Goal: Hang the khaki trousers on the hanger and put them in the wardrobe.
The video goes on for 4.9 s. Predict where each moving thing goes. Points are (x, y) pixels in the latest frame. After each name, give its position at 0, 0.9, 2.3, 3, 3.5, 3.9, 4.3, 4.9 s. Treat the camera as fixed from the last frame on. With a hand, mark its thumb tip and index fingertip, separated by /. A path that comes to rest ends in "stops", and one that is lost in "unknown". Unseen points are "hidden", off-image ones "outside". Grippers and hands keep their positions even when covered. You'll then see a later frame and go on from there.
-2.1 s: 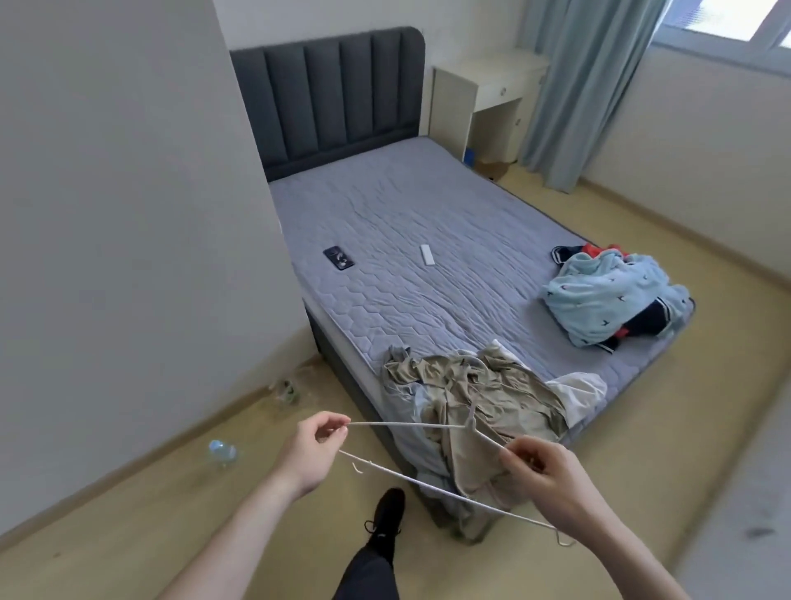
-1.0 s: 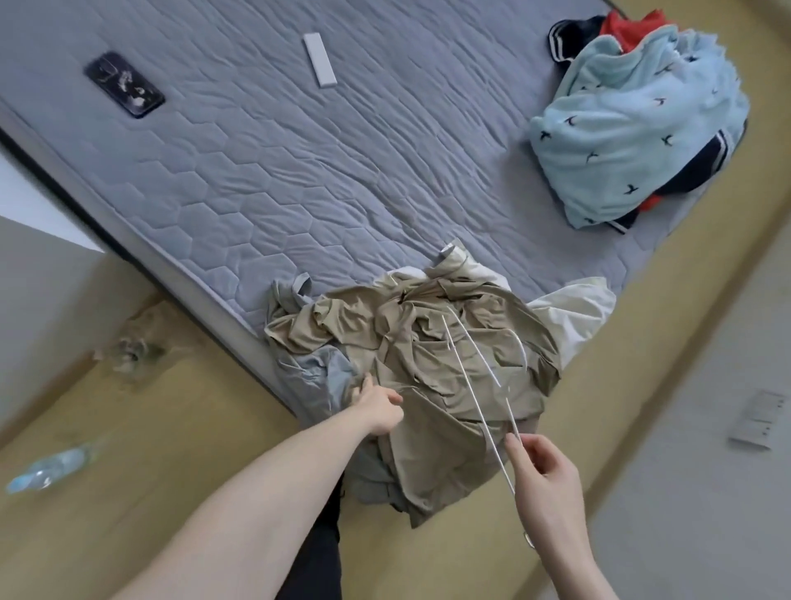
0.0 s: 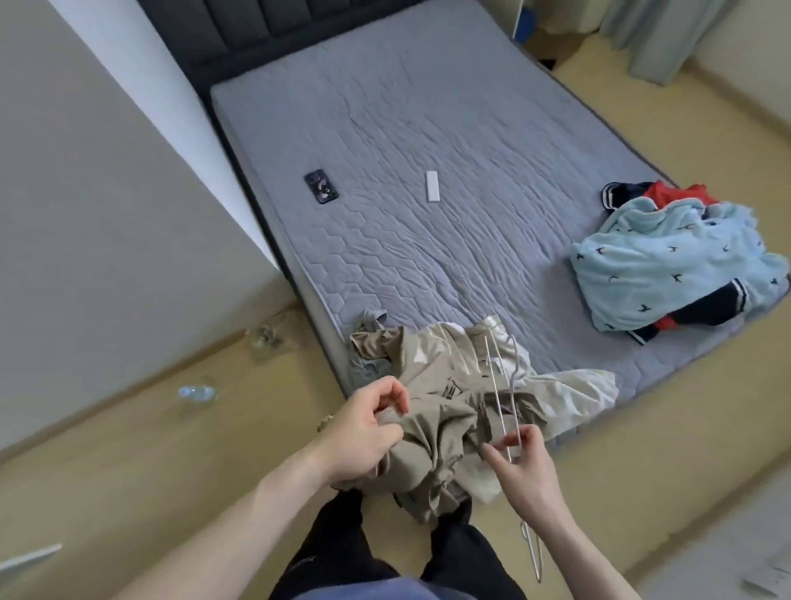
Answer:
white wire hanger: (513, 433) (388, 536) outside outside outside outside outside (494, 566)
khaki hooded top: (420, 445) (275, 562) (218, 597) outside outside outside outside (322, 566)
left hand: (393, 432)/(402, 414) outside outside outside outside outside outside outside
right hand: (483, 447)/(503, 447) (367, 524)/(385, 526) outside outside outside outside outside (432, 534)/(463, 574)

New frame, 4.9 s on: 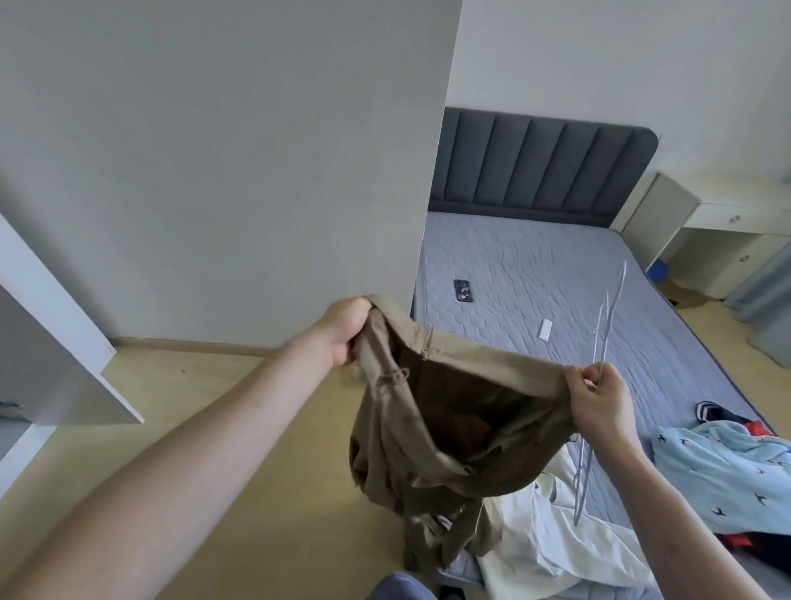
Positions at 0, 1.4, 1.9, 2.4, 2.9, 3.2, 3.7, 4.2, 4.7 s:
white wire hanger: (597, 384) (501, 409) (540, 361) (444, 425) (423, 402) (463, 397) (530, 310) (508, 318) (558, 360)
khaki hooded top: (445, 427) (408, 306) (399, 342) (416, 258) (494, 200) (415, 262) (468, 377) (487, 403) (403, 384)
left hand: (371, 314)/(387, 318) (365, 127)/(379, 98) (384, 185)/(397, 165) (476, 77)/(476, 58) outside (396, 21)/(378, 9) (419, 306)/(422, 289) (454, 329)/(450, 333) (435, 283)/(455, 290)
right hand: (568, 364)/(579, 383) (499, 390)/(502, 393) (513, 347)/(526, 356) (400, 419)/(426, 414) (392, 361)/(422, 369) (462, 359)/(455, 362) (492, 290)/(520, 284) (475, 324)/(501, 294) (527, 362)/(544, 354)

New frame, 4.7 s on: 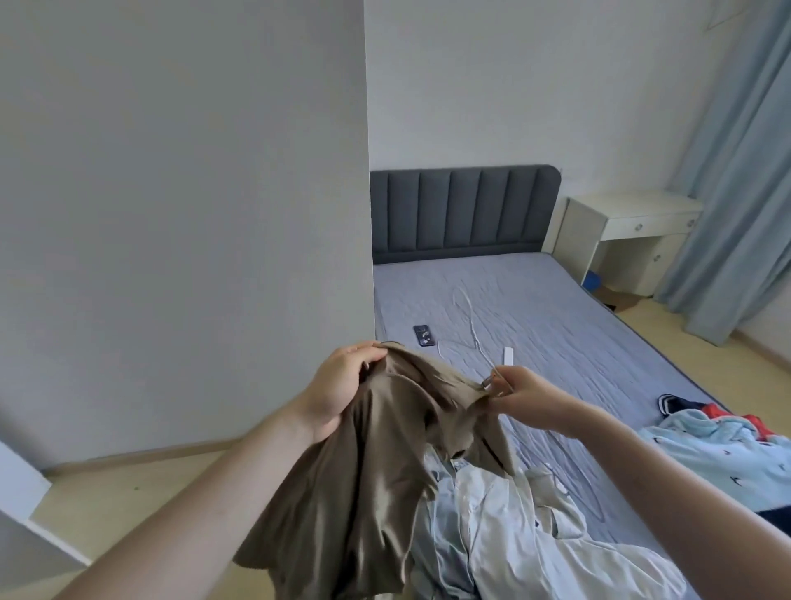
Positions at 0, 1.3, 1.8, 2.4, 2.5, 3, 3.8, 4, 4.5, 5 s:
white wire hanger: (513, 402) (494, 363) (432, 368) (393, 385) (380, 391) (386, 388) (378, 342) (380, 314) (360, 305) (320, 315)
khaki hooded top: (371, 464) (364, 456) (286, 487) (287, 445) (304, 442) (332, 455) (289, 440) (290, 416) (298, 418) (319, 435)
left hand: (383, 355)/(402, 359) (323, 347)/(335, 360) (278, 360)/(292, 360) (283, 314)/(302, 309) (295, 304)/(315, 301) (366, 331)/(336, 353) (290, 306)/(286, 315) (286, 277)/(287, 289) (260, 267)/(257, 280) (223, 294)/(229, 286)
right hand: (486, 410)/(500, 400) (450, 349)/(484, 357) (460, 346)/(440, 362) (417, 367)/(405, 390) (408, 377)/(397, 402) (403, 373)/(418, 413) (493, 381)/(484, 385) (418, 410)/(418, 426) (419, 384)/(415, 381) (500, 343)/(497, 335)

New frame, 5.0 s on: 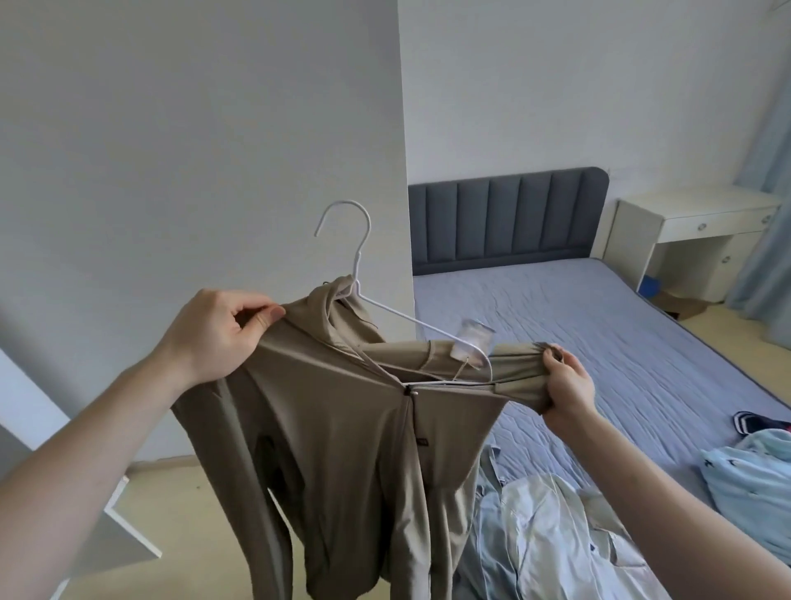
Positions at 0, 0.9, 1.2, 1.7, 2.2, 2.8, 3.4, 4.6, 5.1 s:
white wire hanger: (363, 325) (368, 319) (375, 309) (383, 301) (315, 321) (27, 401) outside outside outside
khaki hooded top: (365, 439) (404, 429) (393, 394) (396, 379) (363, 397) (122, 461) outside outside outside
left hand: (279, 308)/(284, 300) (322, 330)/(318, 354) (318, 315)/(308, 343) (325, 297)/(321, 318) (273, 325)/(280, 342) outside outside outside outside
right hand: (542, 352)/(538, 345) (367, 379)/(361, 373) (409, 442)/(391, 428) (476, 292)/(466, 280) (409, 293)/(418, 312) (184, 365)/(195, 377) outside outside outside

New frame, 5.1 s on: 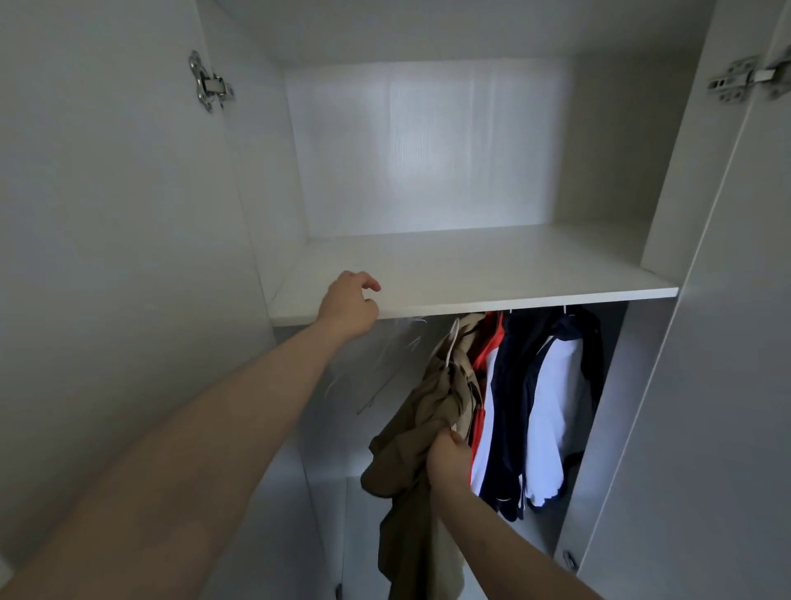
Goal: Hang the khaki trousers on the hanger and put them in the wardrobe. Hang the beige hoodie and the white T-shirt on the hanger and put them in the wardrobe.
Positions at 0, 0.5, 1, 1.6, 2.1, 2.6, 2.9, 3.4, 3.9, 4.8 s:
white wire hanger: (449, 371) (446, 348) hidden hidden hidden hidden hidden hidden hidden hidden
khaki hooded top: (420, 464) (414, 447) (447, 443) (441, 445) (444, 449) (426, 466) stops
white wire hanger: (393, 369) (393, 369) (393, 369) (393, 369) (393, 369) (393, 369) (393, 369) (390, 364) (388, 361) (451, 363)
left hand: (363, 304)/(377, 290) (366, 295)/(372, 288) (384, 290)/(376, 282) (379, 286)/(376, 281) stops
right hand: (435, 434)/(429, 438) (440, 396)/(429, 395) (461, 360)/(453, 358) (460, 357)/(459, 360) (455, 371)/(464, 354) (402, 373)/(409, 366) (382, 367)/(396, 366) (379, 373)/(380, 369) (372, 363)/(371, 365) (446, 399)/(433, 397)

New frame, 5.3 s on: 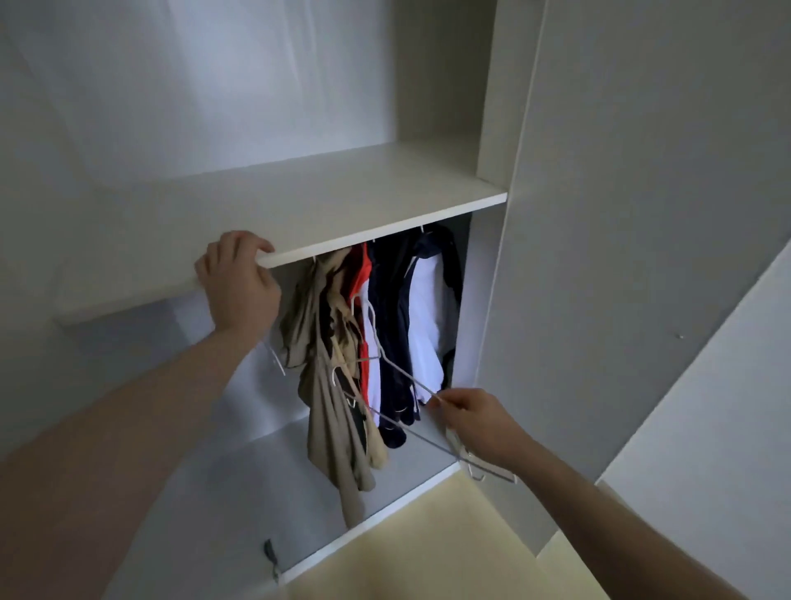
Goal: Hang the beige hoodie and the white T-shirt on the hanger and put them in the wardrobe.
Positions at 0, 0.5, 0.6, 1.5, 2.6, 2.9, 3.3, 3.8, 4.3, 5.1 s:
white wire hanger: (402, 402) outside outside hidden hidden hidden hidden hidden hidden hidden
left hand: (256, 280)/(268, 256) (553, 526)/(561, 477) outside/(653, 534) unknown
right hand: (445, 399)/(426, 414) outside outside unknown

